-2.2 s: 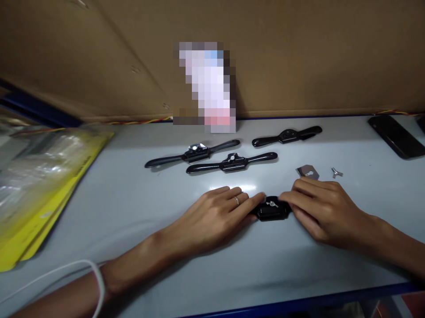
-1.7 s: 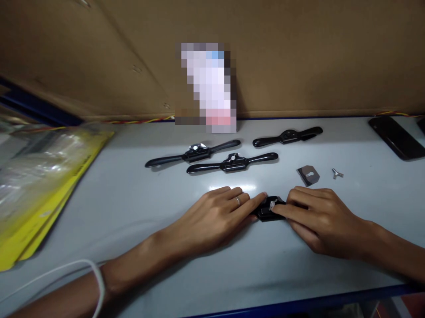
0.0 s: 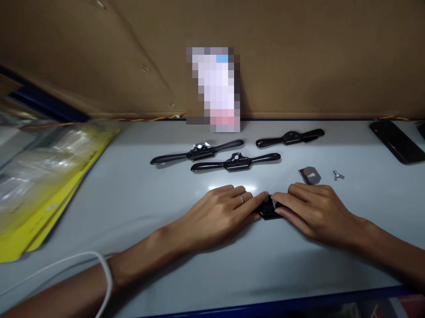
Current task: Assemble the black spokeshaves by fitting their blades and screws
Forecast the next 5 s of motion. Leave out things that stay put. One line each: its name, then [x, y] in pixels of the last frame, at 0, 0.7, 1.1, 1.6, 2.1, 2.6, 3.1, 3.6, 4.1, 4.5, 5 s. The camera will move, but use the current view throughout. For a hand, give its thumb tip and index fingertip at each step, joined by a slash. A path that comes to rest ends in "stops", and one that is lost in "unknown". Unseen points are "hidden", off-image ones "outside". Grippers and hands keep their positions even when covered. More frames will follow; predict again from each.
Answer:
black spokeshave with fitted blade: [270, 208] [272, 209] [271, 202] [253, 172] [250, 171] [246, 165] stops
black spokeshave body: [292, 138] [292, 138] [292, 138] [294, 139] [298, 138] [323, 150] [291, 185] [284, 191] [283, 197] [279, 192] [277, 188]
black spokeshave with fitted blade: [238, 163] [238, 163] [238, 163] [238, 163] [242, 158] [238, 153] stops
slotted steel blade: [309, 176] [309, 176] [309, 176] [309, 176] [309, 176] [309, 176] [311, 202] [316, 202] [316, 202] [314, 201] [315, 206]
small black blade cap: hidden hidden hidden hidden hidden hidden [348, 148] [339, 149] [347, 149] stops
left hand: [258, 210]/[267, 194] [257, 213]/[268, 197] [250, 201]/[257, 191] [239, 183]/[249, 173] [240, 184]/[256, 179] [233, 178]/[252, 172] [237, 178]/[252, 166] [257, 213]/[265, 190] [253, 202]/[264, 188] [251, 200]/[261, 191] [249, 197]/[257, 187]
right hand: [282, 204]/[275, 202] [277, 207]/[277, 202] [341, 138]/[335, 145] [316, 151]/[307, 137] [310, 153]/[299, 144] [331, 154]/[324, 156] [302, 182]/[291, 186] [348, 147]/[339, 140] [314, 203]/[313, 198] [316, 204]/[316, 202] [314, 210]/[315, 202]

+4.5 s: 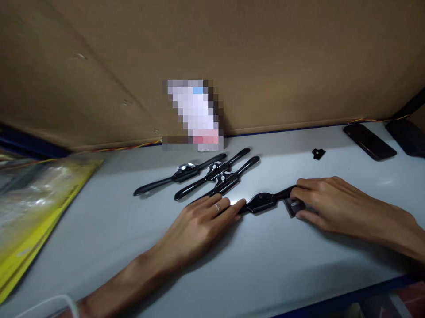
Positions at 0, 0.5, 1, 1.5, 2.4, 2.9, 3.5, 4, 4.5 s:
black spokeshave body: [262, 202] [260, 199] [259, 200] [269, 220] stops
slotted steel blade: [295, 207] [297, 212] [302, 212] [274, 210] [269, 217] stops
small black blade cap: [318, 154] [318, 154] [318, 154] [318, 154] [318, 154] [318, 154] [318, 154] [318, 156] [298, 171]
left hand: [236, 214]/[246, 204] [234, 212]/[243, 200] [236, 213]/[243, 202] [240, 225]/[253, 213] stops
right hand: [301, 210]/[301, 208] [300, 216]/[300, 208] [306, 212]/[307, 218] [278, 206]/[287, 213] [274, 208]/[280, 214] [278, 207]/[281, 215] [313, 150]/[311, 156] [315, 160]/[315, 154] [297, 166]/[302, 173]

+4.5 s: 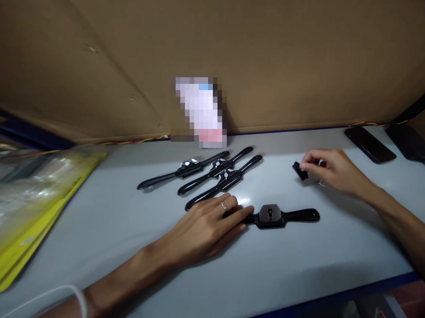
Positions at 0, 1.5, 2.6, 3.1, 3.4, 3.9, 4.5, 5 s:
small black blade cap: [300, 170] [269, 219] stops
silver wing screw: [320, 184] [320, 184] [286, 194] [270, 211] stops
right hand: [299, 165]/[304, 173] [349, 137]/[344, 138] [291, 193]/[281, 187] [279, 210]/[266, 217] [284, 208]/[264, 216] [272, 210]/[265, 219] [270, 206]/[271, 215] [270, 205]/[275, 215]

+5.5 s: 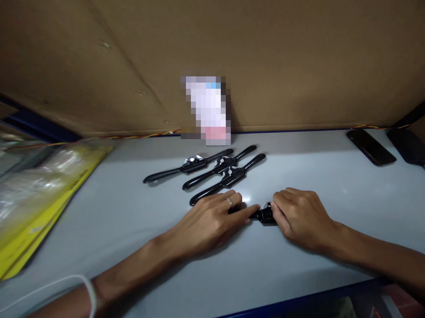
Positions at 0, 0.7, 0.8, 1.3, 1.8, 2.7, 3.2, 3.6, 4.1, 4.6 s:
silver wing screw: [271, 206] [271, 204] [272, 204] [272, 207] [272, 209] [272, 209] [274, 214] stops
right hand: [275, 202]/[278, 214] [269, 203]/[267, 211] [271, 201]/[268, 208] [274, 209]/[276, 219] [278, 210]/[281, 220] [281, 190]/[267, 191] [275, 196]/[262, 200] [274, 197]/[261, 200] [272, 199]/[262, 205] [274, 205]/[268, 216]

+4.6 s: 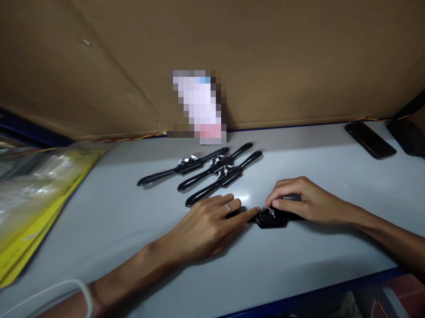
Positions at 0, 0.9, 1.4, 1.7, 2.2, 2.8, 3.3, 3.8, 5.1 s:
black spokeshave body: [272, 218] [272, 218] [274, 222] [270, 215] [266, 201] [265, 203] [263, 206] [267, 216] [267, 216]
small black blade cap: [272, 216] [272, 217] [274, 224] [270, 220] [266, 205] [266, 205] [261, 209] [267, 216] [266, 218]
silver wing screw: [272, 212] [272, 212] [273, 216] [269, 212] [265, 197] [264, 198] hidden hidden [268, 209]
left hand: [244, 219]/[258, 210] [245, 219]/[258, 211] [247, 223]/[260, 213] [244, 219]/[257, 208] [238, 203]/[246, 191] [239, 206]/[248, 195] [242, 214]/[253, 203] [245, 226]/[258, 214] [250, 230]/[258, 212]
right hand: [271, 203]/[266, 214] [278, 207]/[276, 217] [280, 211]/[277, 219] [284, 209]/[276, 213] [286, 180]/[280, 181] [278, 195]/[275, 199] [267, 207]/[261, 204] [262, 209]/[274, 205] [282, 210]/[278, 219]

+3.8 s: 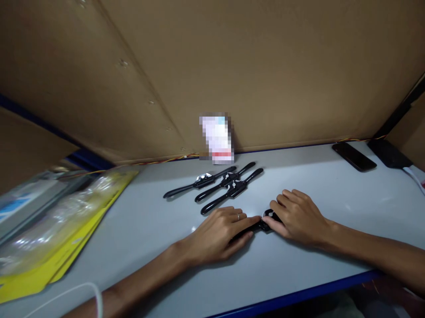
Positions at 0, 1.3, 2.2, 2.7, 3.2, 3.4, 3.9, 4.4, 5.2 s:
right hand: [264, 215]/[274, 213] [281, 216]/[279, 225] [281, 217]/[271, 223] [281, 216]/[278, 225] [280, 214]/[273, 219] [280, 218]/[275, 225] [280, 214]/[274, 220] [280, 213]/[273, 219] [280, 216]/[273, 222]

